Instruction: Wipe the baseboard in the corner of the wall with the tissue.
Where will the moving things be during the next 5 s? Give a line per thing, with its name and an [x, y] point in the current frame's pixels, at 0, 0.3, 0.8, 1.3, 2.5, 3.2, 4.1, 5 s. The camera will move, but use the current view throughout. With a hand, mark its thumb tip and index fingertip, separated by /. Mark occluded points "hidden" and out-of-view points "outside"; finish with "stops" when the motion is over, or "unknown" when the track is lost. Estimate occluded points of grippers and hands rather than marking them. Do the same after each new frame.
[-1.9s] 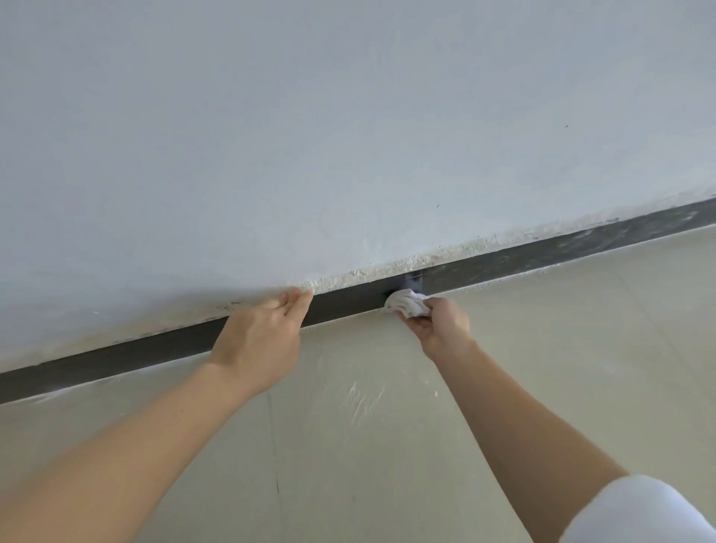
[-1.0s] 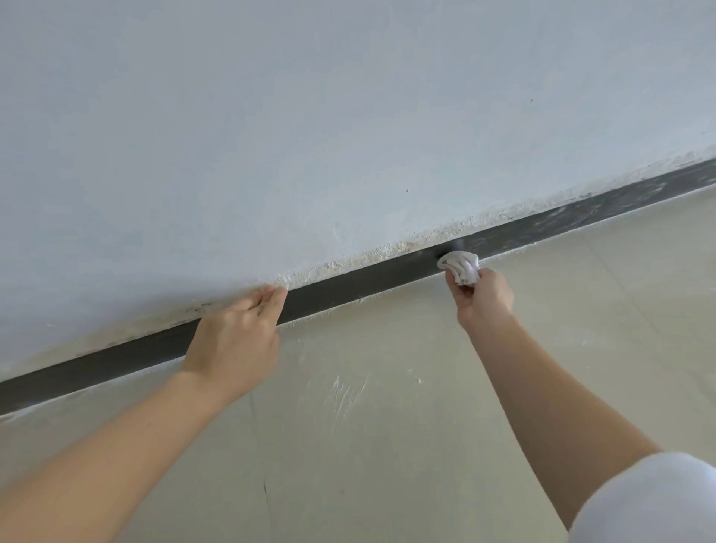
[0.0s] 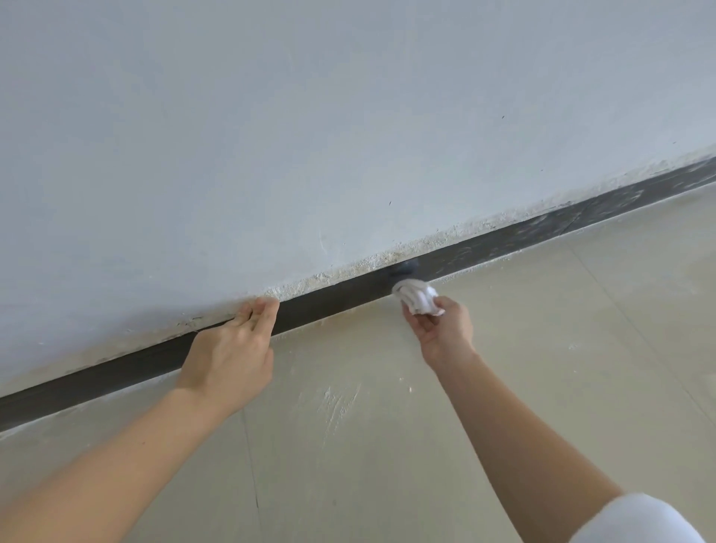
white tissue: [417, 297] [362, 285] [426, 289] [488, 263] [486, 257] [510, 246] [558, 236] [561, 236]
left hand: [258, 345]/[265, 320] [243, 371]/[261, 317] [340, 327]/[346, 299] [377, 314]/[392, 277] [400, 303]/[419, 245] [437, 299]/[421, 230] [455, 275]/[422, 243] [480, 274]/[480, 221]
right hand: [426, 301]/[415, 295] [374, 292]/[359, 284] [437, 291]/[426, 288] [496, 266]/[490, 261] [491, 236]/[485, 242] [515, 255]/[509, 248] [562, 246]/[551, 235] [571, 242]/[557, 234]

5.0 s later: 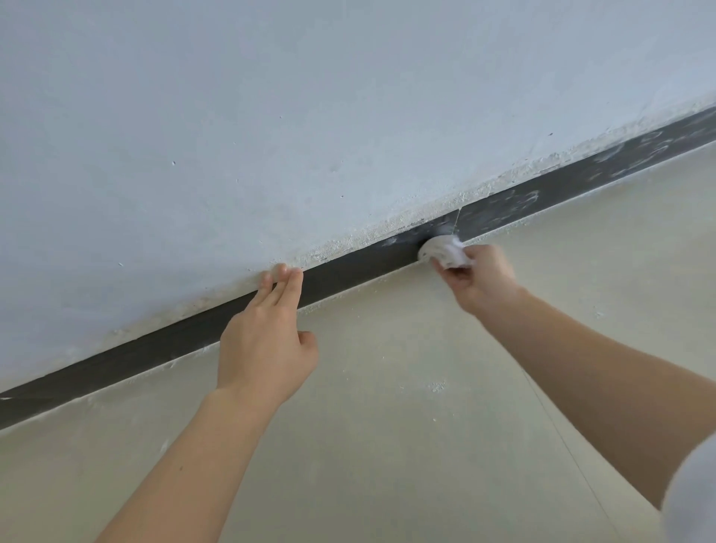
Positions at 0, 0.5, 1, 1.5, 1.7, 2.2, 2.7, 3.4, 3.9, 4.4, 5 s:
white tissue: [444, 251] [343, 297] [480, 235] [405, 248] [488, 221] [373, 268] [495, 230] [467, 245] [581, 204] [492, 219] [471, 225]
left hand: [292, 322]/[296, 256] [300, 322]/[296, 255] [303, 310]/[295, 262] [313, 306]/[297, 263] [319, 306]/[295, 261] [323, 304]/[297, 262] [321, 297]/[300, 272] [431, 273]/[423, 208] [431, 271]/[417, 228] [449, 238]/[439, 192] [444, 243]/[437, 194]
right hand: [453, 260]/[442, 248] [354, 298]/[344, 295] [489, 238]/[474, 232] [414, 254]/[392, 247] [494, 230]/[477, 216] [385, 271]/[371, 268] [511, 230]/[494, 229] [479, 244]/[463, 242] [593, 206]/[582, 202] [506, 222]/[487, 216] [488, 227]/[469, 221]

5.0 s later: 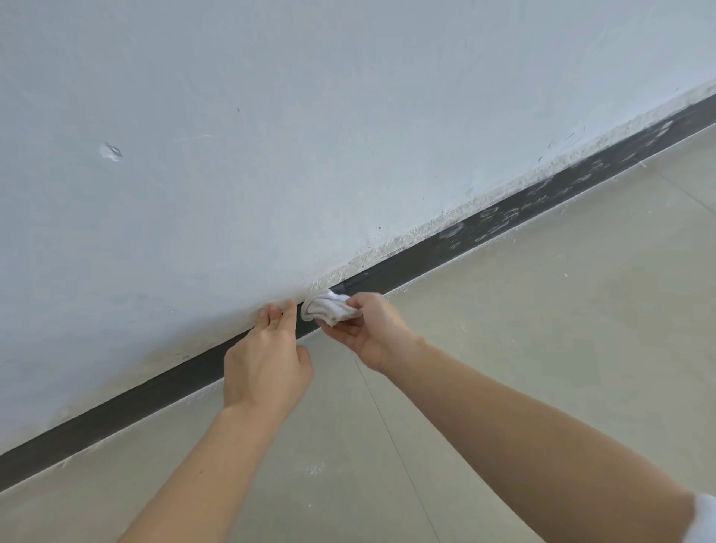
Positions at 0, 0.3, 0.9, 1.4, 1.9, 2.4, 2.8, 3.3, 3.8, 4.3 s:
white tissue: [330, 308] [423, 257] [327, 327] [445, 276] [426, 269] [476, 268] [466, 233] [447, 260] [545, 222] [508, 230]
left hand: [288, 338]/[284, 289] [288, 374]/[284, 334] [286, 339]/[285, 286] [291, 339]/[282, 310] [383, 305]/[393, 249] [362, 333]/[377, 271] [371, 331]/[376, 273] [398, 303]/[397, 239] [401, 302]/[397, 238] [430, 285]/[434, 245]
right hand: [346, 309]/[329, 304] [429, 267]/[412, 259] [338, 328]/[329, 321] [455, 280]/[439, 273] [433, 274]/[425, 265] [487, 268]/[476, 260] [478, 239]/[466, 228] [461, 260]/[445, 257] [553, 227]/[545, 220] [518, 233]/[515, 227]

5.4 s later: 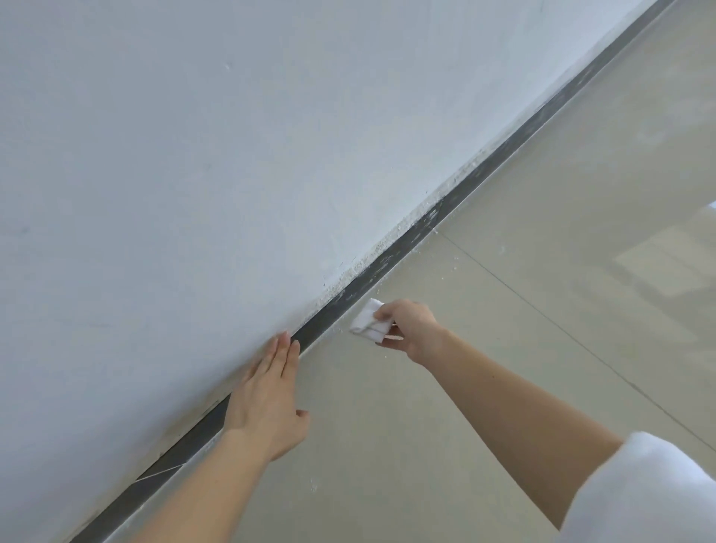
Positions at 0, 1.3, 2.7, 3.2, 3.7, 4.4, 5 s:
white tissue: [371, 320] [365, 333] [400, 267] [364, 293] [383, 296] [437, 240] [440, 217]
left hand: [305, 390]/[293, 327] [315, 385]/[306, 326] [319, 368]/[314, 312] [323, 371]/[317, 315] [323, 365]/[319, 319] [325, 361]/[320, 320] [328, 354]/[320, 320]
right hand: [379, 319]/[378, 313] [364, 322]/[362, 330] [403, 274]/[392, 273] [372, 291]/[362, 293] [391, 296]/[379, 297] [444, 240]/[434, 236] [446, 224]/[433, 218]

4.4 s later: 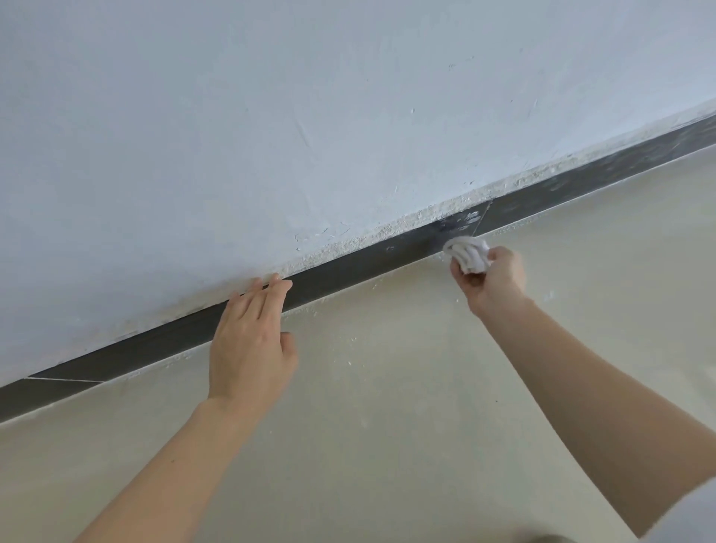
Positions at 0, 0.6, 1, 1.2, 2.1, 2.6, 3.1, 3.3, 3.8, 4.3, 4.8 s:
white tissue: [468, 253] [479, 224] [378, 276] [434, 249] [488, 213] [430, 277] [419, 252] [498, 222] [450, 241] [536, 205] [518, 240]
left hand: [266, 339]/[281, 291] [270, 332]/[281, 291] [337, 315]/[356, 254] [324, 307]/[344, 258] [361, 287]/[376, 241] [340, 313]/[381, 243] [374, 277]/[405, 209] [377, 275]/[405, 210] [417, 254]/[428, 198] [416, 259]/[444, 195] [446, 240]/[468, 193]
right hand: [476, 255]/[465, 247] [485, 236]/[470, 222] [382, 278]/[368, 271] [456, 251]/[441, 243] [482, 219]/[488, 215] [426, 283]/[428, 274] [409, 249]/[421, 256] [493, 215]/[494, 224] [447, 250]/[447, 241] [527, 204]/[537, 203] [508, 245]/[519, 240]

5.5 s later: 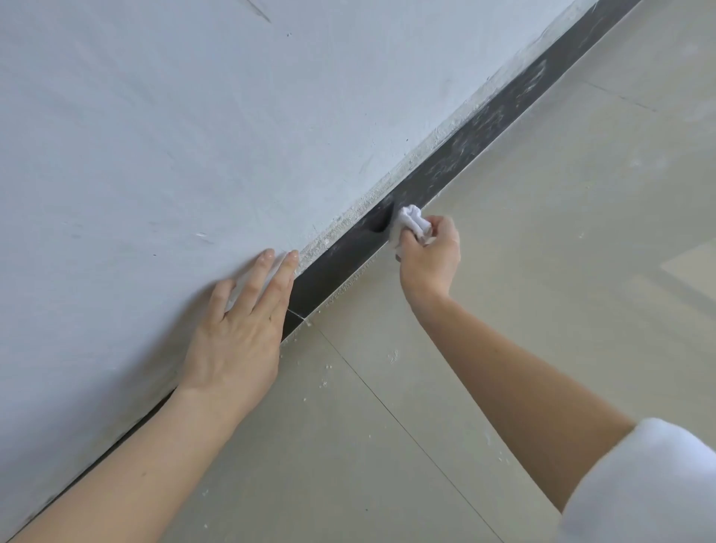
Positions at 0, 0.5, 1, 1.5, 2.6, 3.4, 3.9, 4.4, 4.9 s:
white tissue: [411, 225] [354, 249] [360, 267] [420, 212] [376, 228] [446, 162] [534, 110] [554, 50] [469, 196]
left hand: [254, 337]/[275, 271] [259, 326]/[276, 262] [268, 323]/[285, 258] [271, 323]/[290, 258] [331, 277]/[339, 202] [330, 279]/[323, 262] [379, 250]/[363, 258] [381, 258]/[371, 216] [427, 194]/[428, 144]
right hand: [405, 226]/[411, 227] [344, 245]/[354, 244] [354, 269]/[362, 268] [418, 207]/[426, 210] [361, 228]/[375, 231] [437, 161]/[450, 160] [544, 96]/[543, 101] [557, 44]/[572, 44] [471, 196]/[474, 191]

